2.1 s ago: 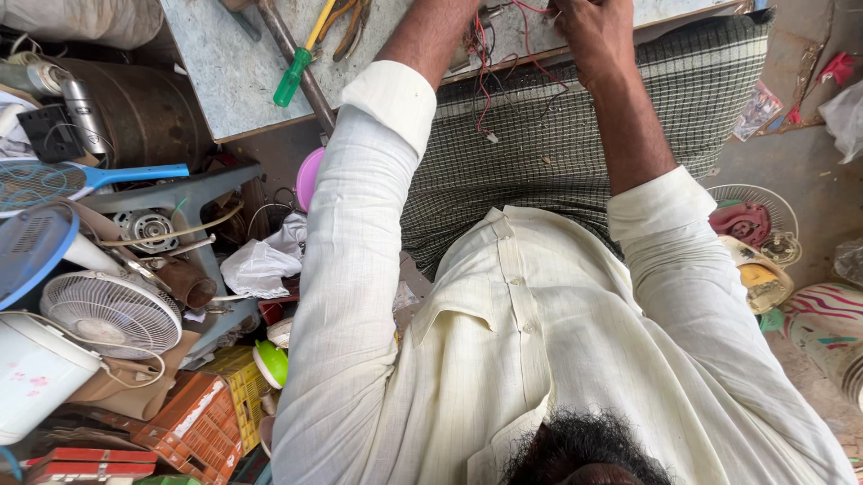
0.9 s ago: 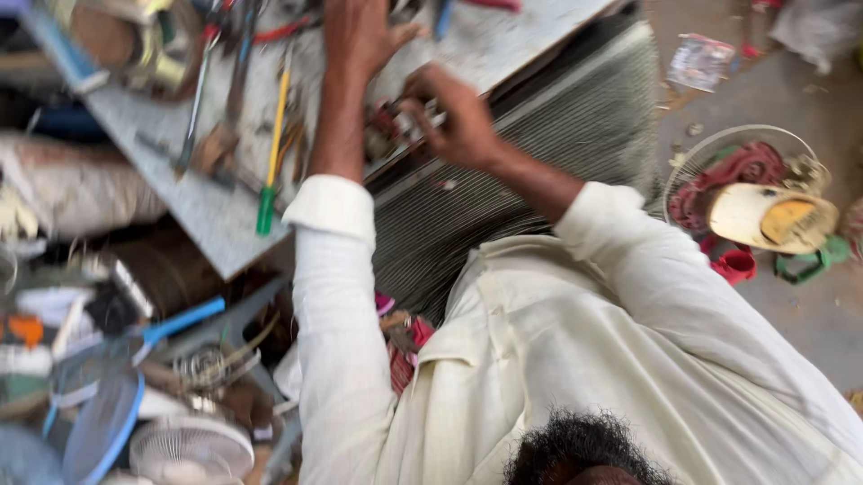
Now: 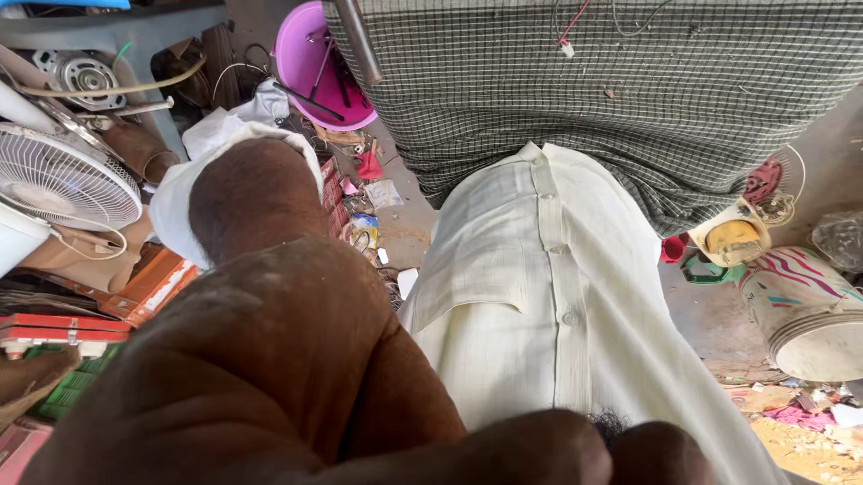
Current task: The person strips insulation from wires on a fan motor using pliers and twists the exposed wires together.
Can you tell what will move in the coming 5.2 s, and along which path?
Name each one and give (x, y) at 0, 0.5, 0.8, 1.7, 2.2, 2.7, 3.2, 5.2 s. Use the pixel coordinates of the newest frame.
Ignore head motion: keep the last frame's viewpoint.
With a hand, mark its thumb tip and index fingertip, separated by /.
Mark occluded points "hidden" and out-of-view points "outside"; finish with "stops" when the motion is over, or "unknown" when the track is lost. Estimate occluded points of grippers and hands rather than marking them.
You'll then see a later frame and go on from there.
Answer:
fan motor with red and black wires: (545, 36) (545, 36) (545, 36) (545, 36) (545, 36) (592, 8) outside outside
right hand: (782, 119)/(820, 117) (700, 87)/(726, 79) (610, 36)/(626, 23) outside (726, 74)/(742, 60) (689, 104)/(693, 96) (748, 99)/(807, 57) unknown

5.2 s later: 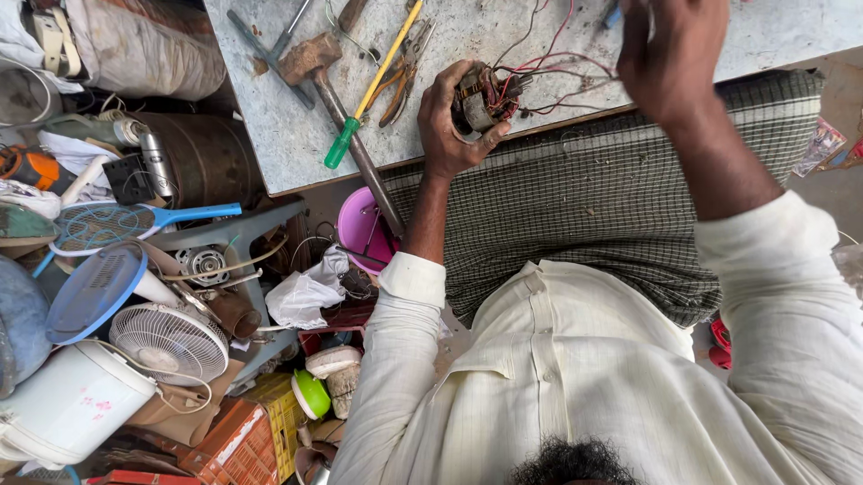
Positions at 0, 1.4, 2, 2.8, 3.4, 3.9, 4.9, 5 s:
fan motor with red and black wires: (483, 100) (482, 97) (482, 102) (468, 95) (475, 93) (474, 89) (493, 85) (498, 88)
left hand: (508, 126)/(468, 63) (514, 124)/(465, 60) (509, 132)/(470, 63) (485, 118)/(451, 63) (492, 120)/(455, 61) (493, 114)/(457, 58) (521, 118)/(474, 58) (525, 118)/(482, 62)

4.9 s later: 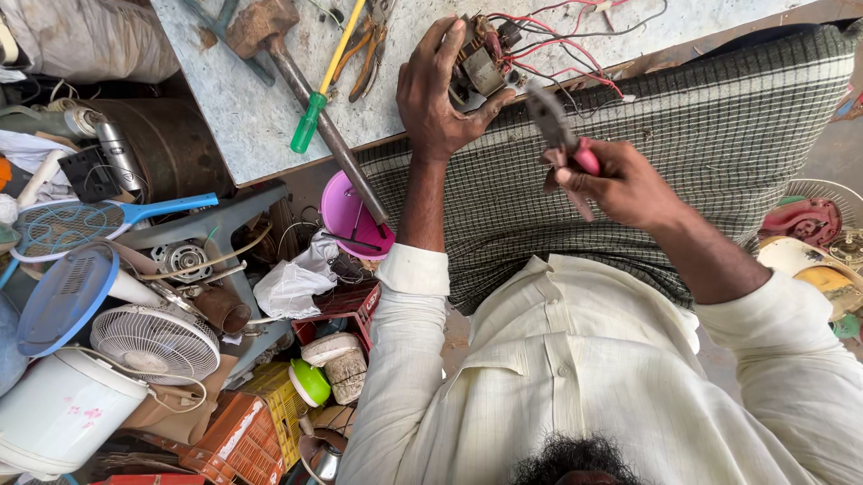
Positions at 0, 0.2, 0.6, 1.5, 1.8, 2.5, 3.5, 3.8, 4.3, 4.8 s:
fan motor with red and black wires: (481, 61) (487, 63) (484, 69) (495, 76) (494, 78) (502, 77) (501, 79) (499, 74) (483, 61) (488, 67)
pink-handled pliers: (564, 143) (554, 136) (564, 128) (577, 143) (576, 139) (588, 142) (590, 137) (580, 113) (598, 89) (586, 118)
left hand: (516, 94)/(457, 30) (520, 95)/(467, 34) (524, 92)/(482, 46) (527, 98)/(480, 57) (531, 105)/(480, 50) (519, 100)/(487, 59) (520, 96)/(494, 64) (524, 99)/(482, 50) (517, 91)/(445, 13) (521, 98)/(467, 31)
right hand: (563, 177)/(553, 167) (552, 171)/(547, 163) (564, 158)/(563, 160) (579, 171)/(581, 181) (575, 165)/(574, 179) (584, 169)/(578, 170) (575, 158)/(587, 176) (583, 157)/(600, 148) (610, 112)/(608, 88) (573, 140)/(575, 140)

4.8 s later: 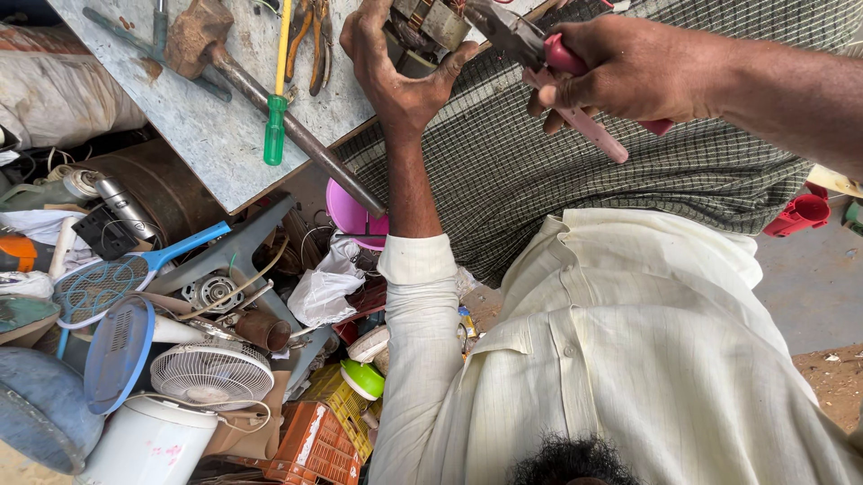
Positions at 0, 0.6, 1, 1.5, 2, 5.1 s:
fan motor with red and black wires: (430, 30) (438, 31) (440, 31) (440, 36) (415, 45) (395, 39)
pink-handled pliers: (546, 61) (550, 61) (562, 50) (550, 41) (555, 42) (463, 36)
left hand: (477, 54)/outside (483, 50)/(409, 8) (480, 41)/(414, 14) (471, 36)/(414, 16) (453, 46)/(384, 15) (341, 14)/(341, 11)
right hand: (534, 90)/(542, 86) (538, 85)/(561, 98) (539, 66)/(569, 94) (551, 84)/(570, 84) (561, 57)/(558, 57) (464, 56)/(470, 51)

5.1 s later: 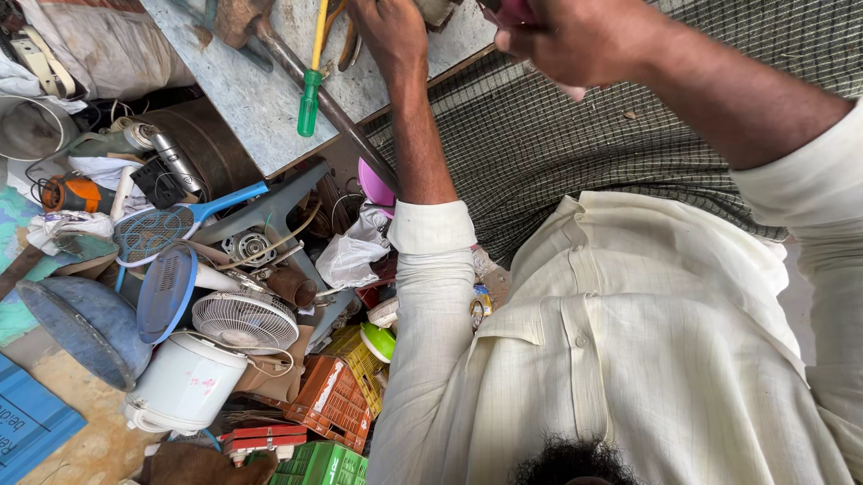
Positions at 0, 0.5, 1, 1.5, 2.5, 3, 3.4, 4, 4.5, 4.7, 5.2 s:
fan motor with red and black wires: (437, 9) (437, 9) (438, 9) (427, 20) (396, 41) (392, 52) (411, 50) (430, 41) (434, 40) stops
pink-handled pliers: (512, 13) (549, 64) (538, 91) (502, 127) (509, 30) (472, 42) (506, 19) (496, 80) (490, 72) stops
right hand: (511, 36)/(518, 30) (549, 94)/(534, 61) (538, 124)/(516, 104) (510, 151)/(497, 143) (535, 50)/(544, 57) (503, 71)/(516, 62) (533, 47)/(550, 39) (519, 125)/(494, 86) (500, 114)/(484, 77) (504, 115)/(491, 80) (502, 120)/(485, 72)

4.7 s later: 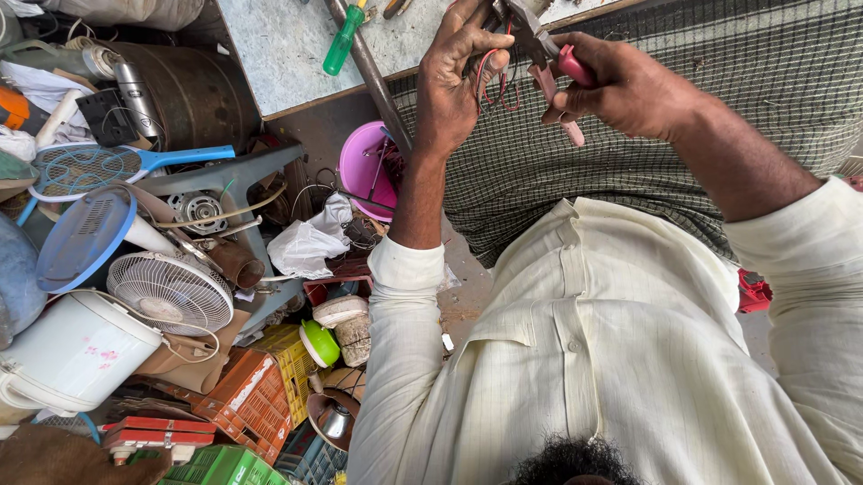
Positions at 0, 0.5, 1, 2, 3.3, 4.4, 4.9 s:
fan motor with red and black wires: (507, 13) (511, 14) (514, 20) (519, 22) (515, 12) outside outside
pink-handled pliers: (550, 57) (552, 57) (551, 64) (544, 66) (534, 55) (633, 55) (674, 79)
left hand: (503, 60)/(511, 45) (496, 60)/(505, 45) (494, 65)/(502, 53) (497, 74)/(504, 58) (474, 64)/(484, 48) (445, 38)/(445, 25) unknown
right hand: (554, 98)/(544, 67) (552, 102)/(541, 57) (555, 101)/(546, 61) (545, 120)/(548, 85) (529, 84)/(540, 103) (619, 91)/(606, 98) (658, 110)/(640, 112)

